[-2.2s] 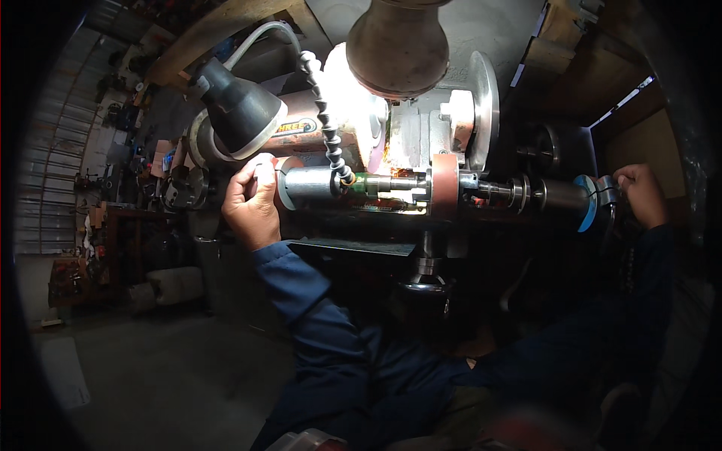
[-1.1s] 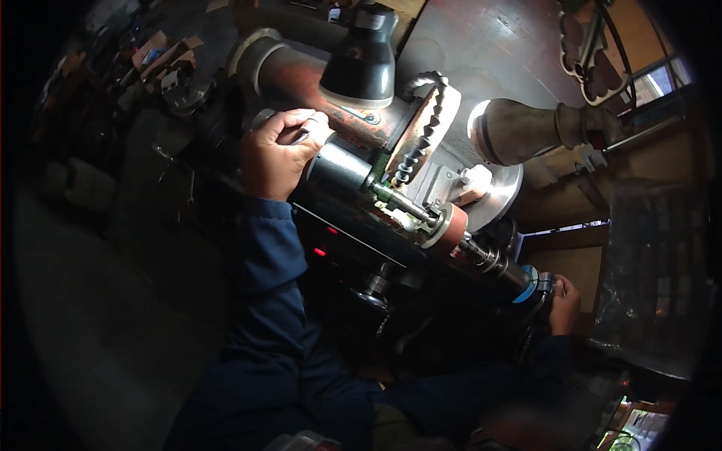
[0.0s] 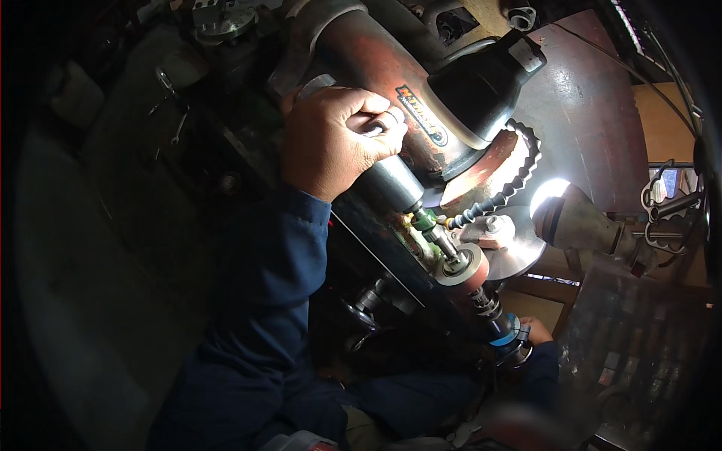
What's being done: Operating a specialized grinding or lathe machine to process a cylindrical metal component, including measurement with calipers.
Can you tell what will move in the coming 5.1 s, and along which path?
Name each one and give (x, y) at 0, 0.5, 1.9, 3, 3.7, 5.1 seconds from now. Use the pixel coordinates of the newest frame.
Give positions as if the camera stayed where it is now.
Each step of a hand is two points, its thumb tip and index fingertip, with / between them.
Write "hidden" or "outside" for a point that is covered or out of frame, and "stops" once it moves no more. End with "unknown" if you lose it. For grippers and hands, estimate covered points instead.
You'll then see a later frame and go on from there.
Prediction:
steel camshaft with red pulley: (466, 268) (462, 261) (420, 242) (402, 237) stops
left hand: (393, 129)/(384, 107) (392, 127)/(382, 108) (369, 113)/(367, 100) (350, 102)/(351, 89) stops
right hand: (511, 326)/(509, 326) (530, 325)/(525, 324) (525, 353)/(529, 347) (526, 327)/(527, 326) (523, 351)/(526, 345) (519, 353)/(525, 348)

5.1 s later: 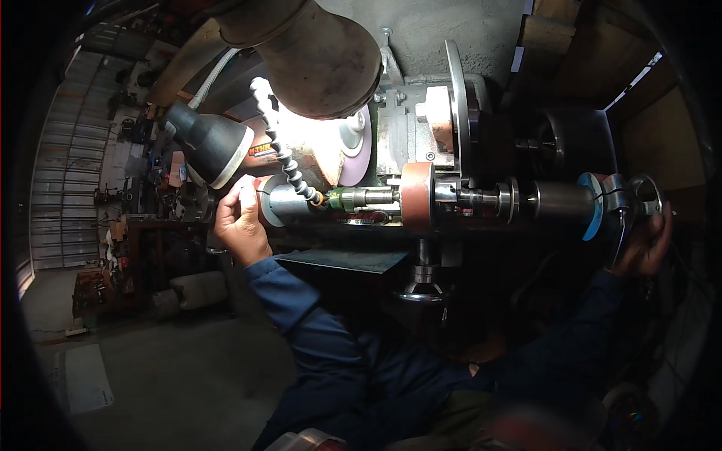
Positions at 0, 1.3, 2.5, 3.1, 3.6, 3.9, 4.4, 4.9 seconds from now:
steel camshaft with red pulley: (417, 196) (412, 194) (415, 194) (415, 194) (412, 194) (420, 193) (433, 178) (431, 172)
right hand: (657, 215)/(663, 200) (658, 198)/(659, 184) (652, 186)/(655, 176) (660, 202)/(663, 191) (646, 169)/(649, 165) (643, 165)/(647, 164) (649, 172)/(656, 172) (649, 230)/(663, 208)

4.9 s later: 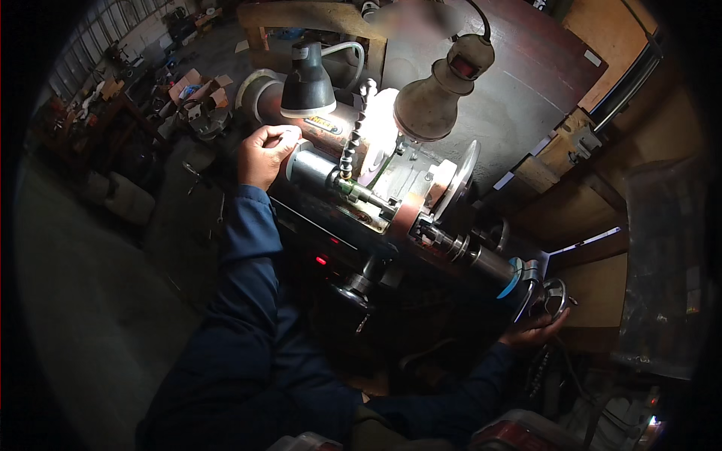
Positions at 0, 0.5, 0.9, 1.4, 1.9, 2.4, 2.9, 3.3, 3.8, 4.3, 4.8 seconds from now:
steel camshaft with red pulley: (405, 216) (397, 222) (393, 223) (390, 224) (389, 225) stops
left hand: (294, 136)/(293, 131) (288, 136)/(287, 131) (284, 136)/(283, 130) (283, 135)/(282, 130) (283, 135)/(282, 129) (280, 136)/(280, 130) (280, 136)/(280, 130) (278, 137)/(278, 130) (277, 138)/(275, 131) (279, 137)/(278, 130) (283, 138)/(281, 130)
right hand: (551, 318)/(567, 309) (567, 290)/(570, 282) (566, 285)/(569, 280) (558, 318)/(566, 312) (567, 302)/(571, 294) (565, 282)/(566, 279) (562, 313)/(565, 306) (562, 320)/(572, 314) (566, 285)/(568, 282) (564, 295)/(566, 292) (568, 285)/(569, 282)

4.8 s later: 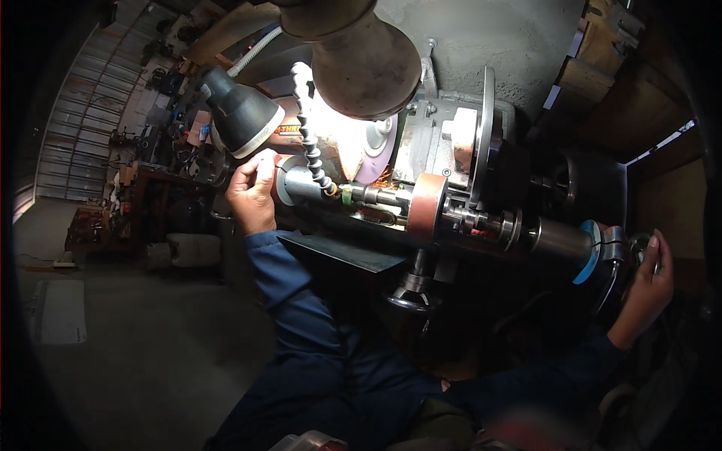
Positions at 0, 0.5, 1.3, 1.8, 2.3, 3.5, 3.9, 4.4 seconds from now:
chrome handwheel: (641, 253) (641, 252) (643, 257) (653, 255) (652, 257) (661, 251) (654, 267) (667, 260)
steel camshaft with red pulley: (428, 209) (442, 203) (462, 189) (494, 194) (497, 190) (559, 189) (552, 190) (579, 190)
left hand: (270, 161)/(266, 154) (274, 158)/(271, 154) (279, 157)/(273, 152) stops
right hand: (656, 239)/(658, 232) (652, 230)/(655, 228) (649, 280)/(665, 264) (657, 235)/(664, 226) (654, 245)/(660, 240) (661, 231)/(661, 226) (662, 263)/(675, 250) (662, 235)/(661, 225)

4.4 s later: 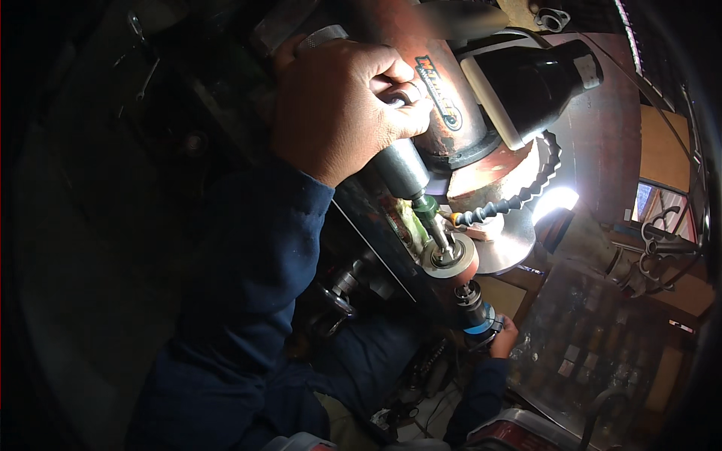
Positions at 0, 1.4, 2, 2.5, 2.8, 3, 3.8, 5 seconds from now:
chrome handwheel: (493, 334) (496, 335) (494, 337) (494, 334) (486, 332) (485, 327) stops
steel camshaft with red pulley: (452, 259) (452, 261) (449, 260) (445, 256) (425, 251) (414, 244) (397, 214) (394, 221)
left hand: (419, 104)/(408, 90) (396, 97)/(402, 77) (410, 98)/(405, 80) (402, 97)/(405, 79) (407, 99)/(406, 74) (391, 92)/(394, 70) (392, 77)/(390, 60) (364, 52)/(363, 36)
right hand: (496, 320)/(497, 315) (503, 321)/(503, 319) (503, 335)/(505, 332) (503, 322)/(502, 320) (491, 314)/(489, 311) (483, 310)/(482, 308) (494, 307)/(499, 303) (496, 321)/(496, 314)

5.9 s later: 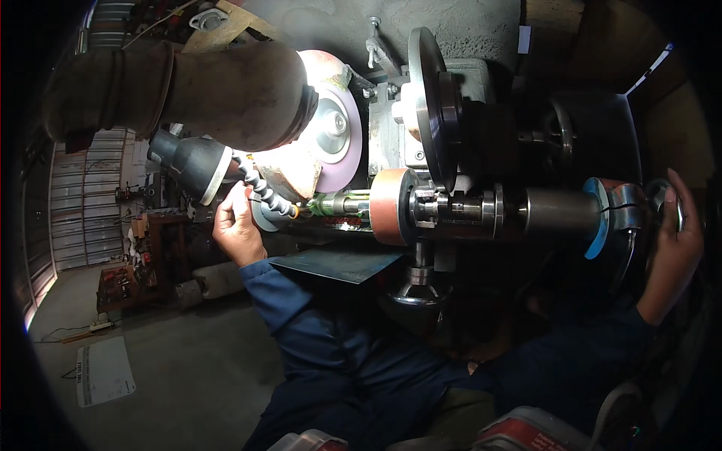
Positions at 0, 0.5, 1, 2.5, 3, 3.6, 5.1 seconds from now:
steel camshaft with red pulley: (394, 206) (394, 203) (397, 201) (397, 202) (402, 198) (398, 197) (406, 198)
right hand: (671, 189)/(673, 173) (678, 200)/(682, 183) (675, 194)/(679, 179) (679, 202)/(681, 185) (678, 253)/(688, 233) (672, 264)/(683, 237) (679, 216)/(683, 198)

